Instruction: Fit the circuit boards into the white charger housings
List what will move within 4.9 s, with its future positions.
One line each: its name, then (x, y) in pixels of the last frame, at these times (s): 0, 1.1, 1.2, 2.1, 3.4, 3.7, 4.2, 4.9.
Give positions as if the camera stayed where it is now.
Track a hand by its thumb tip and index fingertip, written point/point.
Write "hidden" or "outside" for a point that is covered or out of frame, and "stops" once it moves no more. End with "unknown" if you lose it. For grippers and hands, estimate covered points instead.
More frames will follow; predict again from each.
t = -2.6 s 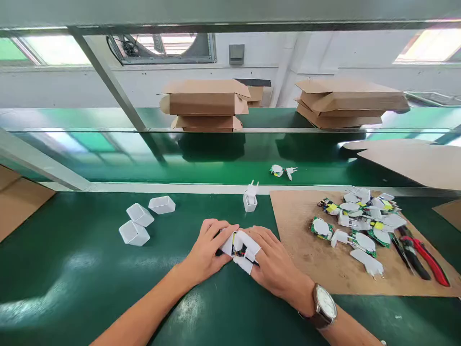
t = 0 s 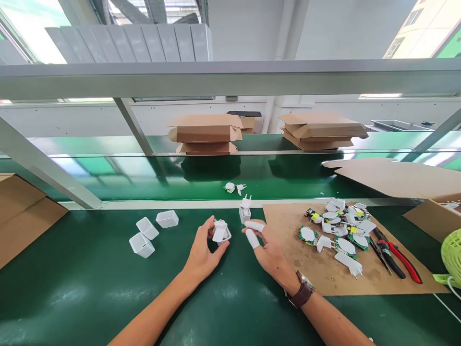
white charger housing: (222, 235) (237, 214) stops
circuit board with white plug cap: (220, 230) (236, 206) stops
white charger housing: (167, 219) (167, 219) (167, 219) (215, 227) (225, 247) (225, 247) (226, 248) (231, 251)
circuit board with white plug cap: (230, 187) (209, 182) (212, 207) (238, 251) (235, 243) (235, 243) (236, 244) (238, 252)
left hand: (222, 238)/(213, 217) (203, 181)/(212, 182) (206, 198)/(217, 203) (212, 233)/(213, 235) (224, 253)/(229, 227) (225, 253)/(228, 226) (225, 255)/(230, 228) (232, 263)/(233, 231)
right hand: (248, 231)/(243, 222) (258, 224)/(254, 212) (260, 223)/(254, 212) (249, 258)/(236, 240) (248, 253)/(237, 235) (249, 253)/(238, 234) (250, 253)/(238, 234) (244, 250)/(241, 232)

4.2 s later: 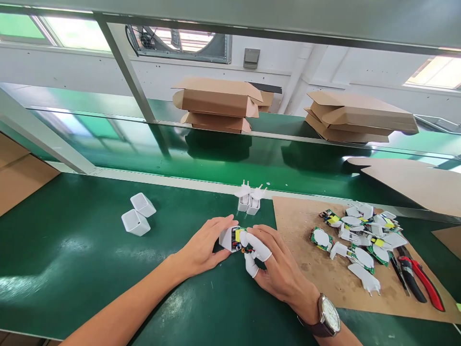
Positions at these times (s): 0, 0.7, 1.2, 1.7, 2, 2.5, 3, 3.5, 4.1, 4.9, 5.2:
white charger housing: (228, 238) (233, 245) (229, 240) (235, 239) (240, 240) (237, 239) (237, 240) (235, 241) (228, 196) (234, 203) (234, 203)
circuit board with white plug cap: (241, 240) (242, 249) (226, 237) (230, 236) (232, 234) (230, 233) (242, 222) (240, 225) (229, 188) (236, 191) (236, 191)
left hand: (226, 246)/(235, 220) (233, 257)/(240, 225) (228, 244)/(230, 214) (225, 237)/(224, 210) (224, 233)/(231, 229) (223, 232)/(228, 232) (237, 258)/(224, 211) (244, 261)/(232, 222) (232, 203)/(222, 182) (148, 221)/(147, 206) (174, 246)/(176, 221)
right hand: (255, 251)/(246, 233) (250, 249)/(248, 228) (243, 251)/(228, 248) (248, 247)/(239, 250) (243, 246)/(234, 236) (243, 246)/(239, 234) (242, 240)/(235, 230) (244, 237)/(233, 230) (236, 253)/(231, 242) (225, 254)/(212, 252) (231, 242)/(221, 234)

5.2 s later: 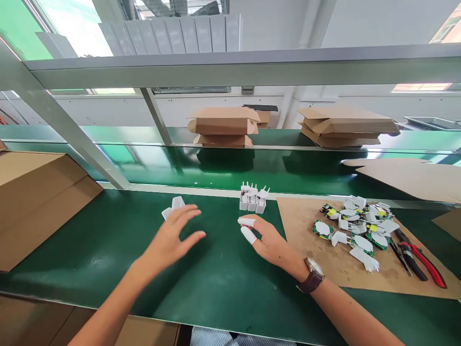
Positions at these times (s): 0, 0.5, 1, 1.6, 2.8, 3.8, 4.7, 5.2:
white charger housing: (178, 203) (178, 203) (185, 205) (243, 228) (244, 231) (249, 230) (250, 229) (245, 227)
circuit board with white plug cap: (323, 230) (323, 230) (325, 230) (287, 239) (269, 225) (260, 233) (260, 232) (248, 228)
left hand: (202, 234)/(201, 216) (221, 257)/(224, 250) (195, 204)/(191, 192) (235, 233)/(242, 224) (247, 252)/(242, 212) (248, 241)/(251, 216) (251, 242)/(252, 216) (245, 237)/(243, 211)
right hand: (245, 230)/(237, 224) (300, 229)/(290, 221) (334, 235)/(324, 220) (291, 240)/(283, 237) (276, 233)/(269, 217) (269, 242)/(261, 227) (269, 242)/(260, 225) (265, 233)/(257, 224)

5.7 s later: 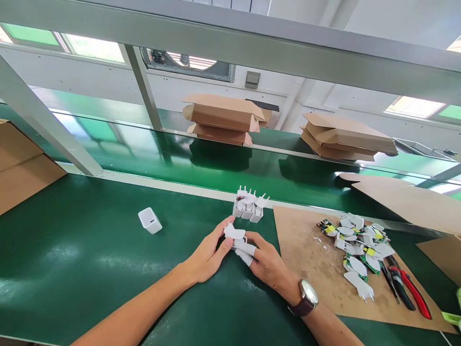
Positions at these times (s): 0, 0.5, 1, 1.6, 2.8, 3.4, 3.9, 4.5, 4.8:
white charger housing: (237, 239) (244, 247) (241, 247) (247, 251) hidden (241, 254) (240, 250) (231, 238) (233, 237)
circuit board with white plug cap: (233, 233) (238, 241) (231, 240) (242, 236) hidden hidden hidden hidden hidden
black metal tweezers: (390, 283) (390, 283) (390, 283) hidden hidden (396, 279) (402, 301) (268, 242) (277, 243)
left hand: (229, 238)/(233, 217) (233, 244)/(237, 226) (227, 233)/(229, 234) (247, 262)/(242, 231) unknown
right hand: (243, 250)/(233, 241) (248, 255)/(240, 252) (243, 255)/(237, 241) (253, 241)/(238, 248) (357, 255)/(348, 243) (400, 290)/(396, 290) (400, 299)/(379, 284) (259, 238)/(253, 244) (260, 243)/(256, 241)

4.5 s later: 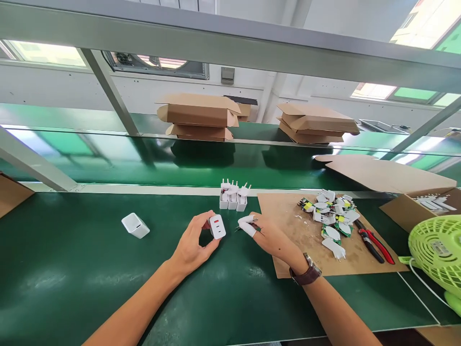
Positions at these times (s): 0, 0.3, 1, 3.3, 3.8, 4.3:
white charger housing: (217, 227) (219, 226) (223, 229) hidden hidden (209, 201)
circuit board with white plug cap: hidden hidden (216, 213) hidden hidden (209, 191)
black metal tweezers: (250, 225) (258, 223) (256, 240) (392, 239) (370, 240) (367, 246)
left hand: (216, 231)/(213, 212) (217, 232)/(216, 211) (219, 237)/(222, 217) unknown
right hand: (243, 223)/(239, 230) (244, 227)/(241, 226) (244, 244)/(237, 240) (402, 234)/(388, 229) (367, 252)/(354, 245) (286, 240)/(276, 236)

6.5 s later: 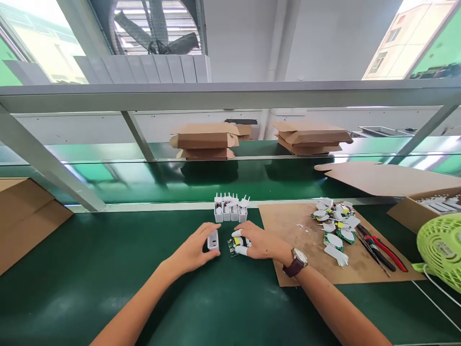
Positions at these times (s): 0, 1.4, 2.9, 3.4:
white charger housing: (212, 240) (220, 242) (221, 245) (221, 246)
circuit board with white plug cap: (237, 245) (232, 235) (231, 237) (230, 238)
left hand: (214, 248)/(219, 226) (223, 244)/(222, 226) stops
right hand: (240, 250)/(232, 241) (240, 243)/(235, 222) (246, 249)/(229, 232) (243, 248)/(230, 233)

